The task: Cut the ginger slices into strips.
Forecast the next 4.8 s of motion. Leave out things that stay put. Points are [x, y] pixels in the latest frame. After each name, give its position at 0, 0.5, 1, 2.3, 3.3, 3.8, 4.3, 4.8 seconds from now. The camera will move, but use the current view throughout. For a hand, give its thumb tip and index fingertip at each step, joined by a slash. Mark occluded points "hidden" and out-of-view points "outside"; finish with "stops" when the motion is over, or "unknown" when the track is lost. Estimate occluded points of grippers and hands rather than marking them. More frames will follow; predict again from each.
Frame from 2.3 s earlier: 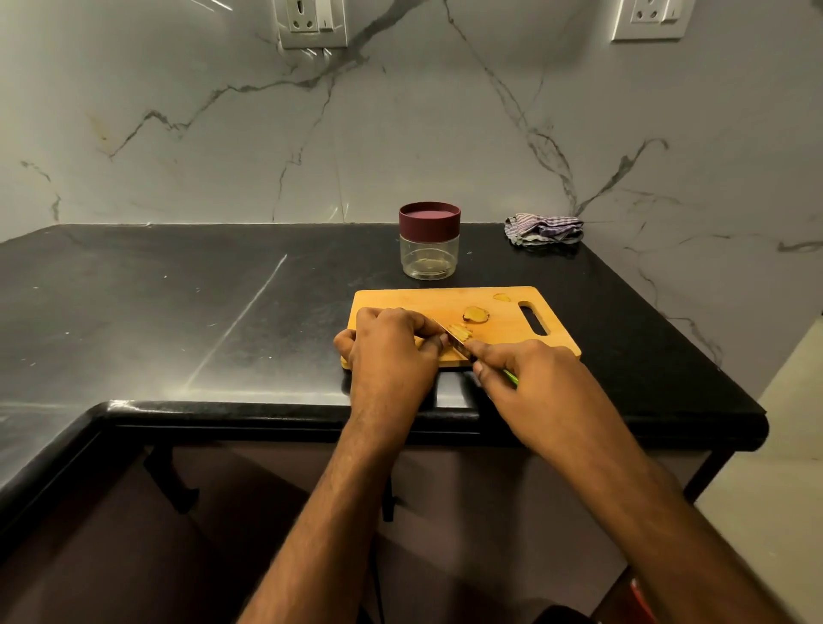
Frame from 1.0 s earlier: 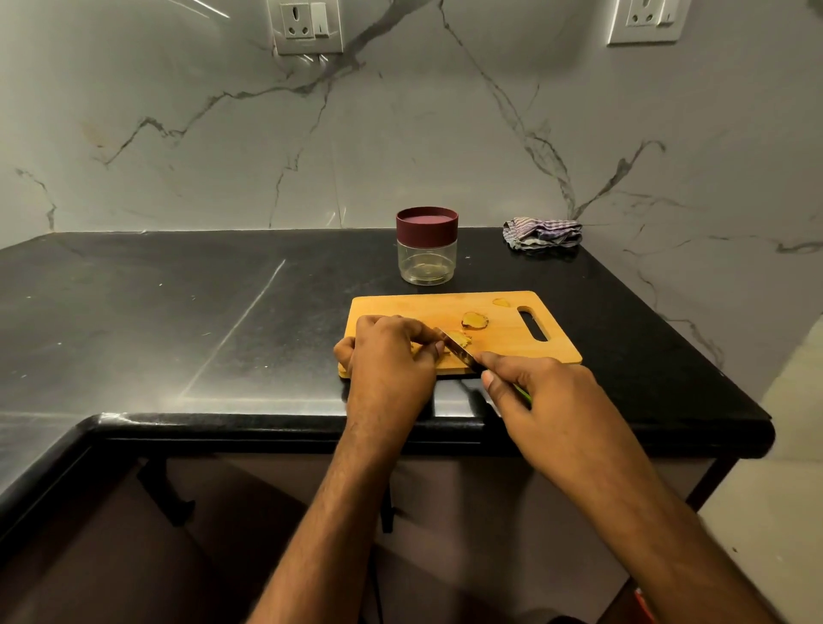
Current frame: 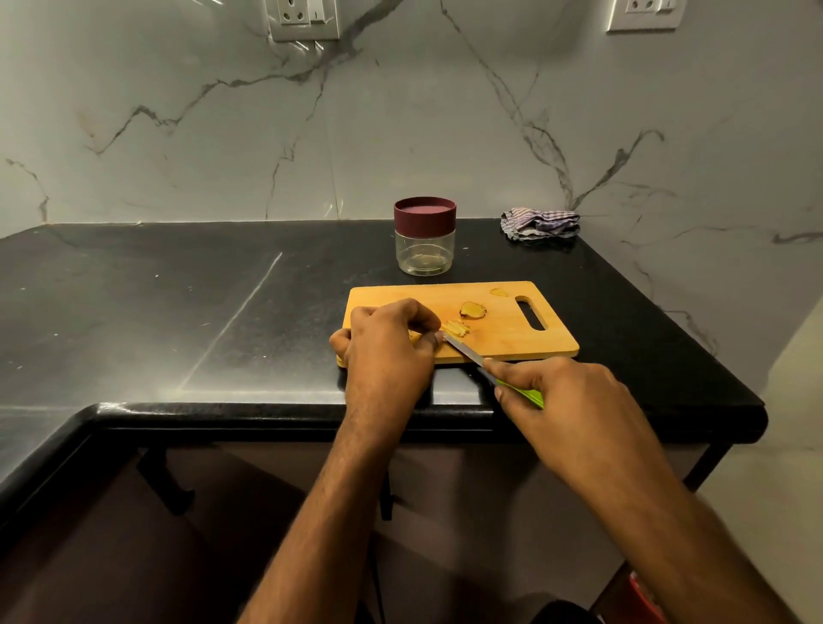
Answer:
green-handled knife: [489, 368] [483, 363] [477, 362] [485, 366] [469, 356] [486, 375] [483, 369] [486, 356]
left hand: [441, 325]/[437, 320] [440, 325]/[445, 309] [436, 324]/[437, 320] [440, 326]/[447, 310] [434, 326]/[436, 320] [434, 325]/[436, 318] [439, 325]/[454, 315] [436, 326]/[429, 299]
right hand: [496, 377]/[483, 346] [486, 366]/[476, 340] [476, 359]/[468, 330] [484, 371]/[477, 343] [469, 353]/[462, 326] [490, 384]/[479, 350] [482, 372]/[475, 345] [488, 356]/[481, 330]

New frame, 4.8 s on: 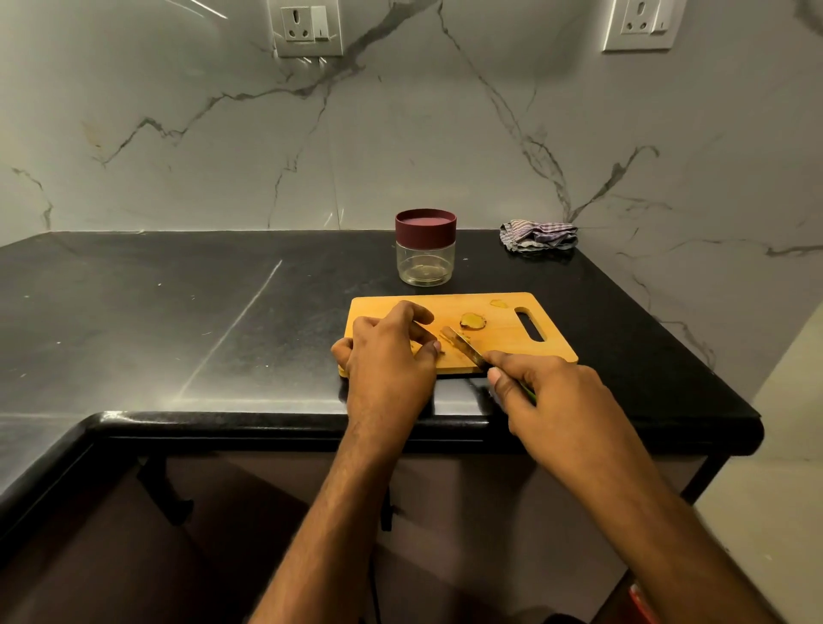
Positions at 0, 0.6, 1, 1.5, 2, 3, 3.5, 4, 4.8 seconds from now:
green-handled knife: [487, 367] [470, 364] [469, 371] [482, 380] [482, 372] [460, 363] [483, 379] [483, 371] [469, 375]
left hand: [437, 336]/[430, 309] [437, 333]/[430, 317] [435, 335]/[431, 318] [437, 336]/[451, 331] [436, 337]/[429, 309] [434, 334]/[427, 313] [435, 336]/[449, 332] [433, 335]/[430, 310] [434, 335]/[423, 310]
right hand: [490, 367]/[483, 341] [471, 367]/[463, 339] [470, 376]/[461, 349] [480, 390]/[475, 356] [484, 374]/[475, 346] [463, 369]/[454, 344] [483, 389]/[477, 358] [486, 374]/[477, 345] [472, 379]/[462, 354]

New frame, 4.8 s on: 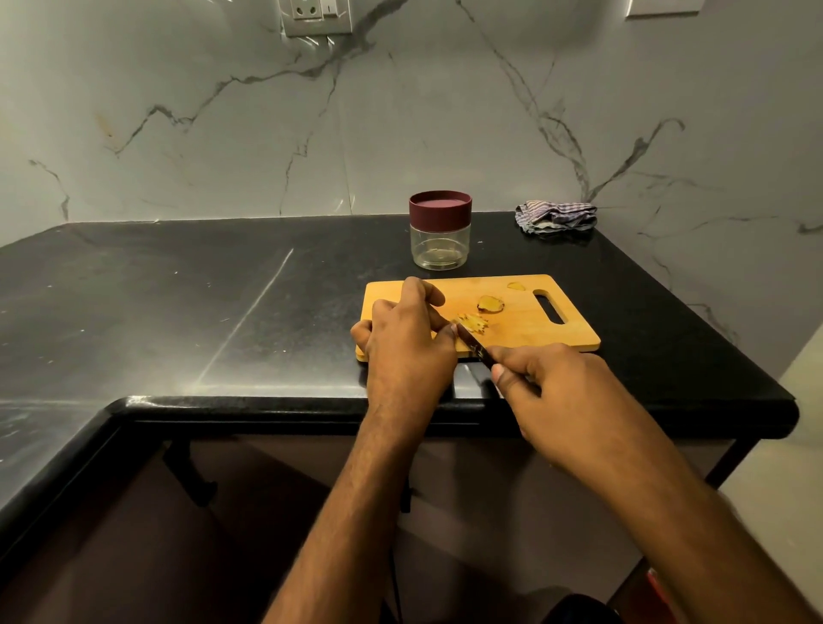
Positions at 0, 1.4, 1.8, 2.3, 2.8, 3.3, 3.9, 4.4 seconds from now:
green-handled knife: [489, 358] [536, 343] [501, 348] [447, 336] [495, 321] [530, 293] [530, 300] [532, 300]
ginger slice cut into strips: [469, 324] [472, 322] [468, 322] [408, 324] [406, 310] stops
left hand: [451, 317]/[439, 293] [432, 308]/[443, 273] [406, 300]/[397, 282] [431, 343]/[378, 292] [455, 321]/[403, 271] [502, 290]/[468, 254] [506, 297]/[492, 288] [490, 285]/[493, 279]
right hand: [493, 361]/[481, 336] [538, 343]/[529, 322] [504, 352]/[499, 354] [443, 337]/[439, 318] [492, 321]/[491, 297] [529, 296]/[531, 277] [533, 302]/[534, 285] [535, 301]/[538, 286]

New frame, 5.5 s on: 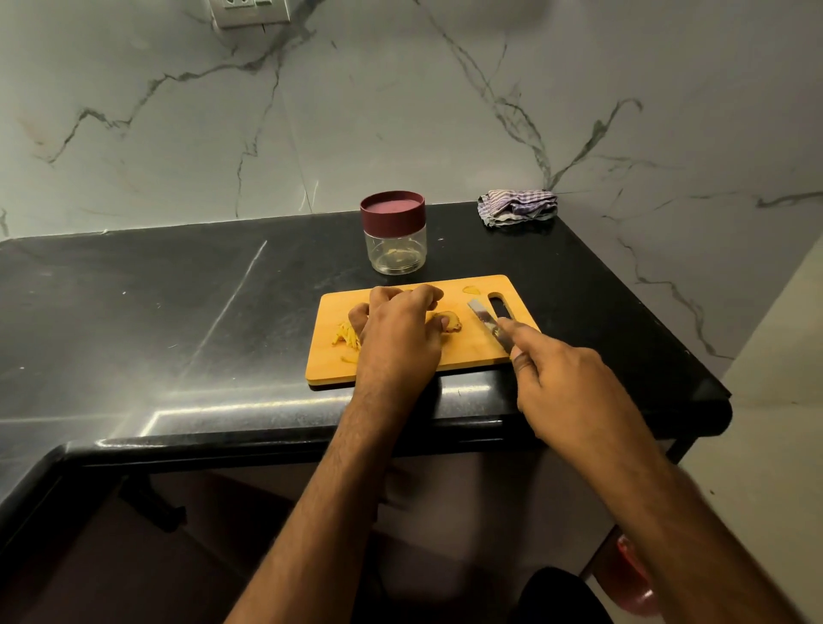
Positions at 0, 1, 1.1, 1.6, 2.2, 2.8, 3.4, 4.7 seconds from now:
green-handled knife: [504, 338] [485, 342] [483, 341] [490, 325] [474, 338] [473, 331] [462, 314] [478, 325]
left hand: [443, 310]/[439, 282] [459, 315]/[446, 300] [458, 316]/[444, 299] [455, 314]/[449, 283] [450, 319]/[446, 296] [452, 320]/[446, 300] [450, 318]/[449, 295] [458, 323]/[460, 300]
right hand: [513, 341]/[497, 307] [492, 346]/[480, 309] [488, 345]/[477, 309] [498, 327]/[486, 293] [480, 343]/[469, 309] [483, 345]/[474, 305] [471, 318]/[460, 290] [488, 333]/[479, 306]

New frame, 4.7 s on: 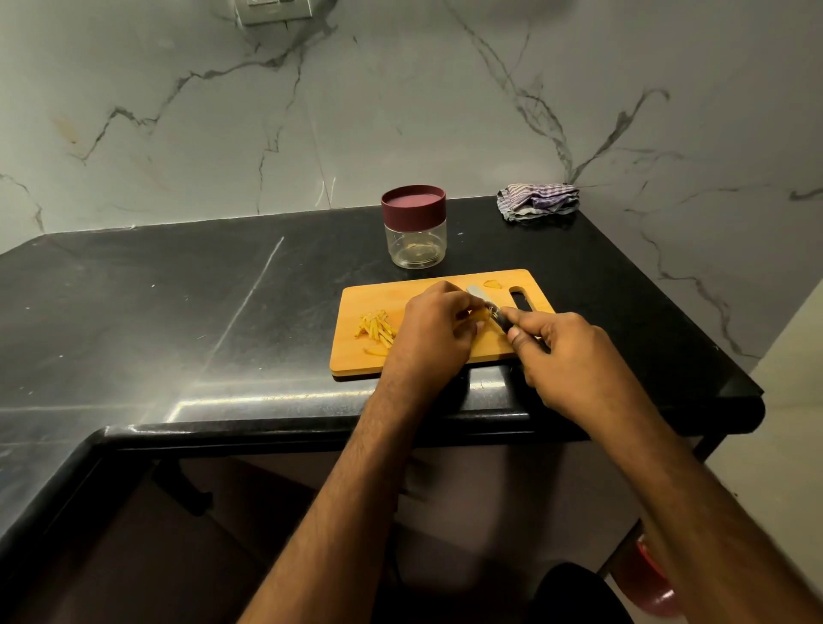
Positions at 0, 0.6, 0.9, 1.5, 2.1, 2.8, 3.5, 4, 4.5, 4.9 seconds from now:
green-handled knife: [500, 318] [513, 327] [510, 317] [508, 336] [500, 333] [501, 334] [500, 337] [500, 335] [500, 342] [499, 343]
round ginger slice: [480, 318] [484, 319] [486, 315] [470, 320] [468, 323] [463, 321] [462, 324] [453, 333] stops
left hand: [480, 316]/[482, 293] [479, 320]/[488, 311] [486, 317]/[487, 313] [482, 318]/[474, 302] [479, 313]/[477, 302] [478, 315]/[472, 298] [477, 315]/[471, 302] stops
right hand: [511, 326]/[501, 299] [518, 320]/[510, 301] [515, 318]/[509, 293] [504, 331]/[505, 303] [509, 335]/[499, 307] [506, 338]/[496, 309] [505, 342]/[493, 312] [507, 338]/[496, 312] [506, 346]/[494, 316] [502, 346]/[490, 316]

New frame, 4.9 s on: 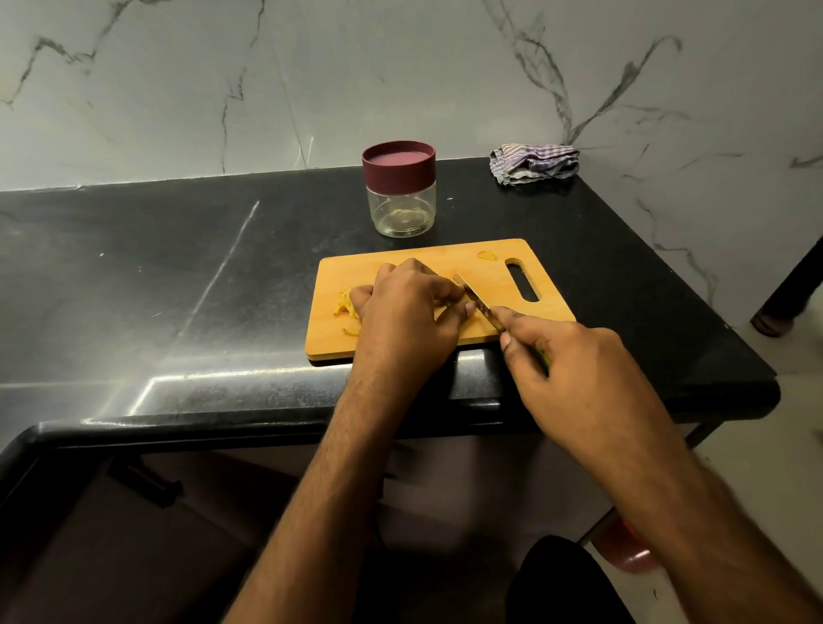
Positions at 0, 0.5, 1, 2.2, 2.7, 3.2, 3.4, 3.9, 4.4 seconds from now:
green-handled knife: [498, 324] [498, 326] [490, 326] [522, 334] [491, 338] [484, 333] [478, 329] [516, 365] [515, 361]
round ginger slice: [442, 310] [446, 310] [443, 311] [451, 301] [457, 312] [454, 312] [449, 314] [444, 311] [459, 313]
left hand: [472, 293]/[466, 280] [469, 298]/[468, 285] [468, 294]/[468, 286] [469, 293]/[459, 274] [457, 304]/[453, 287] [454, 304]/[450, 291] [454, 303]/[450, 293] [455, 302]/[450, 282] [459, 303]/[472, 272]
right hand: [502, 328]/[488, 293] [500, 333]/[487, 292] [500, 326]/[482, 300] [528, 333]/[517, 286] [496, 343]/[487, 297] [489, 338]/[478, 303] [483, 329]/[472, 300] [523, 374]/[506, 329] [520, 367]/[503, 317]

